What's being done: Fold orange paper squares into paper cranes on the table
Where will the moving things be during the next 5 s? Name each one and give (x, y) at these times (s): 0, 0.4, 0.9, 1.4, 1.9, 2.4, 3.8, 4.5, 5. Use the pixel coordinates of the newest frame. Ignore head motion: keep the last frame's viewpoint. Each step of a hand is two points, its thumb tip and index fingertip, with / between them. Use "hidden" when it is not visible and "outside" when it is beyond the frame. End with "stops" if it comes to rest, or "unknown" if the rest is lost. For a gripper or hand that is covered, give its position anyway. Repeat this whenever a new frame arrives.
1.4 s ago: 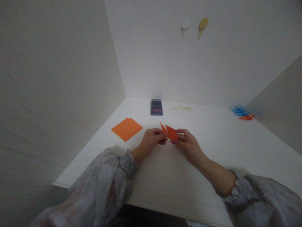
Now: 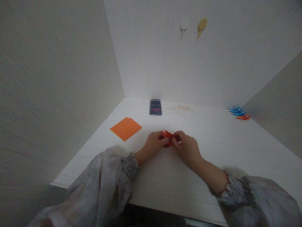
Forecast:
partly folded orange paper crane: (168, 137) (168, 137) (169, 137) (166, 134) (167, 134) (169, 139) (164, 133) stops
left hand: (171, 139)/(174, 140) (170, 140)/(173, 140) (170, 140)/(173, 140) (169, 133)/(171, 134) (169, 132)/(172, 134) (172, 135)/(173, 139) (168, 132)/(167, 132) (168, 132)/(167, 132) (166, 131)/(164, 130)
right hand: (174, 138)/(173, 136) (174, 137)/(174, 136) (173, 137)/(174, 138) (172, 141)/(167, 133) (171, 142)/(166, 134) (173, 135)/(172, 138) (172, 141)/(172, 138) (173, 140)/(171, 144) (176, 135)/(173, 138)

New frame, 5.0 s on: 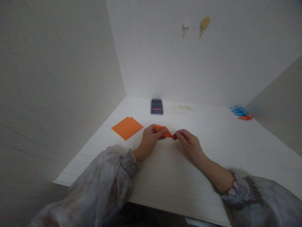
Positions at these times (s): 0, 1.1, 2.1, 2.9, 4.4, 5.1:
partly folded orange paper crane: (165, 132) (164, 133) (164, 133) (162, 132) (166, 138) (167, 137)
right hand: (177, 134)/(174, 137) (175, 138)/(174, 141) (173, 140)/(172, 143) (176, 138)/(176, 141) (169, 143)/(174, 147) (169, 143)/(173, 144)

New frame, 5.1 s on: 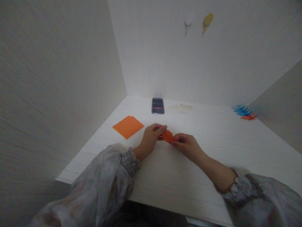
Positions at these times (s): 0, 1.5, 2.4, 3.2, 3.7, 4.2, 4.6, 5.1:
partly folded orange paper crane: (168, 136) (171, 137) (175, 135) (175, 136) (176, 141) (176, 139) (179, 136) (181, 133)
left hand: (167, 127)/(165, 129) (176, 146)/(170, 132) (176, 149)/(171, 135) (177, 144)/(171, 135) (178, 150)/(173, 138) (177, 147)/(171, 135) (178, 147)/(170, 134) (175, 142)/(169, 131)
right hand: (170, 142)/(174, 143) (171, 138)/(171, 139) (174, 134)/(175, 137) (175, 134)/(174, 137) (183, 127)/(182, 128) (175, 133)/(174, 137) (178, 132)/(178, 135) (183, 127)/(181, 132)

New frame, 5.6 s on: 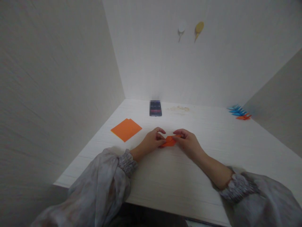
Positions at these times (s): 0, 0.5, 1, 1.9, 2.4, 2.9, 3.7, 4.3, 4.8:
left hand: (167, 142)/(166, 135) (165, 145)/(167, 143) (165, 146)/(167, 146) (166, 149)/(167, 148) (166, 149)/(166, 149) (164, 147)/(165, 149) (163, 146)/(163, 148) stops
right hand: (173, 136)/(173, 135) (172, 142)/(172, 143) (170, 151)/(167, 151) (171, 147)/(169, 150) (171, 147)/(169, 150) (170, 146)/(170, 149) (171, 146)/(171, 149) stops

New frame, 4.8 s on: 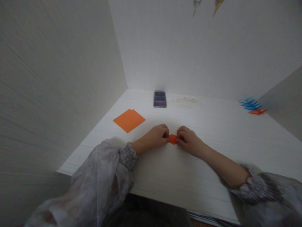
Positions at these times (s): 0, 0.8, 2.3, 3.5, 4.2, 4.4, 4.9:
left hand: (168, 139)/(168, 140) (168, 141)/(168, 140) (168, 140)/(169, 135) (168, 141)/(170, 134) (171, 141)/(170, 133) (170, 140)/(170, 133) (169, 133)/(174, 135)
right hand: (178, 139)/(179, 142) (176, 138)/(178, 141) (177, 138)/(176, 138) (179, 141)/(179, 139) (178, 140)/(178, 136) (181, 140)/(177, 135) (176, 140)/(179, 145)

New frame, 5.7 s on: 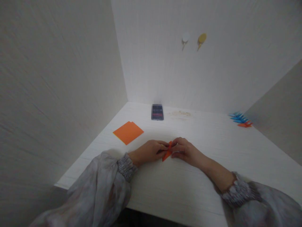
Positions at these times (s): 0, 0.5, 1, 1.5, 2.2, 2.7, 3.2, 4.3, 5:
left hand: (166, 153)/(174, 152) (167, 149)/(171, 151) (167, 153)/(171, 152) (167, 152)/(168, 152) (170, 154)/(169, 152) (167, 151)/(166, 151) (165, 151)/(164, 152) stops
right hand: (172, 156)/(168, 152) (173, 154)/(168, 153) (169, 154)/(169, 153) (171, 153)/(168, 153) (171, 151)/(169, 153) stops

